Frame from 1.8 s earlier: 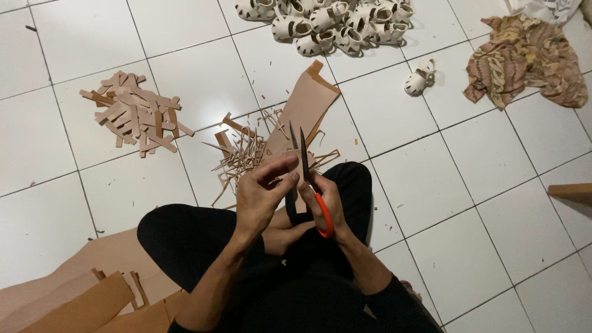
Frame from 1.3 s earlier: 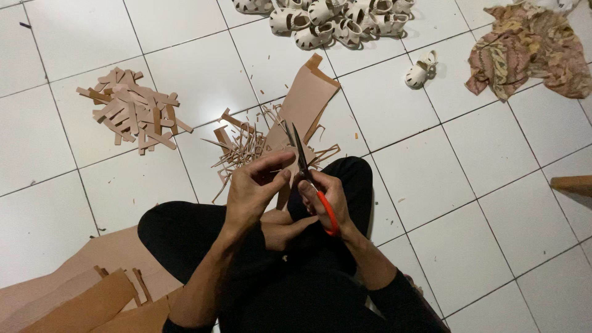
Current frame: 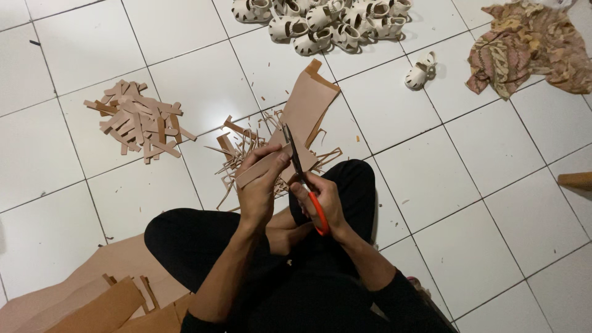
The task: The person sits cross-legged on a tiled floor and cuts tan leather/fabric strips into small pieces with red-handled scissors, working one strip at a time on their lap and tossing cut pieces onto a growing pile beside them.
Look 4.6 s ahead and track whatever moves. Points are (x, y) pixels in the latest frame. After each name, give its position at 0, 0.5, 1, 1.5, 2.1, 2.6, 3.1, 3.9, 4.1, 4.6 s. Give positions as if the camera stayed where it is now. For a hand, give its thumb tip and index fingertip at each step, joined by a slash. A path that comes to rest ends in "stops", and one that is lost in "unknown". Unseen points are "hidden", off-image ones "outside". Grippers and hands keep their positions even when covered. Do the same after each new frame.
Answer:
red-handled scissors: (303, 180) (308, 181) (309, 181) (309, 186) (309, 185) (310, 187) (313, 186) (323, 184) (328, 185) (324, 191)
narrow tan leather strip: (263, 166) (265, 161) (265, 147) (274, 137) (284, 139) (281, 141) (297, 171) (177, 138) (170, 137) hidden
rectangular tan leather sheet: (296, 155) (296, 155) (296, 155) (296, 155) (296, 155) (296, 155) (296, 155) (296, 155) (296, 155) (291, 129)
left hand: (283, 159)/(282, 149) (292, 165)/(283, 148) (286, 162)/(276, 143) (283, 162)/(277, 147) (289, 166)/(284, 145) (287, 150)/(281, 130) (290, 163)/(290, 145) (167, 132)/(152, 118) (233, 136)/(225, 126) (281, 146)/(273, 142)
right hand: (294, 185)/(291, 186) (300, 185)/(295, 188) (302, 187)/(297, 193) (300, 192)/(300, 200) (300, 192)/(296, 193) (299, 193)/(303, 203) (304, 188)/(304, 202) (313, 187)/(314, 196) (320, 187)/(317, 197) (314, 197)/(315, 199)

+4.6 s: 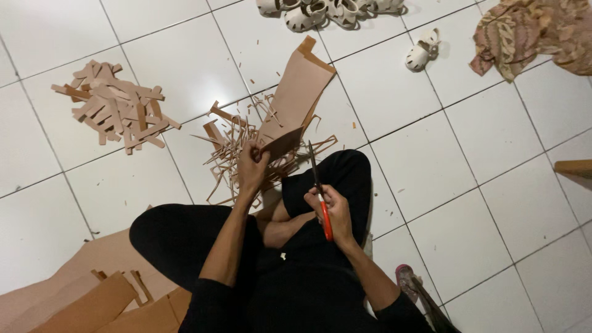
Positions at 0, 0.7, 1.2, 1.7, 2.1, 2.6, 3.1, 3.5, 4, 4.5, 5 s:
red-handled scissors: (318, 189) (288, 200) (286, 193) (287, 193) (293, 192) (302, 179) (320, 162) (295, 191) (285, 190) (291, 190) (292, 189)
rectangular tan leather sheet: (280, 146) (213, 141) (241, 165) (242, 167) (254, 183) (252, 192) (269, 168) (230, 133) (241, 154) (243, 159) (251, 179)
small brown leather offcut: hidden hidden hidden hidden hidden (277, 137) (314, 133) stops
left hand: (272, 140)/(264, 136) (226, 145)/(206, 122) (253, 165)/(239, 139) (252, 161)/(243, 138) (266, 171)/(257, 148) (268, 174)/(268, 154) (272, 168)/(259, 159) (245, 138)/(238, 123) (255, 156)/(245, 133) (260, 159)/(250, 134) (265, 160)/(257, 138)
right hand: (308, 195)/(309, 196) (282, 208)/(279, 204) (279, 203)/(274, 193) (279, 200)/(283, 209) (282, 198)/(282, 205) (293, 184)/(291, 192) (294, 165)/(302, 155) (285, 197)/(284, 189) (275, 198)/(271, 188) (279, 195)/(285, 205) (281, 195)/(284, 203)

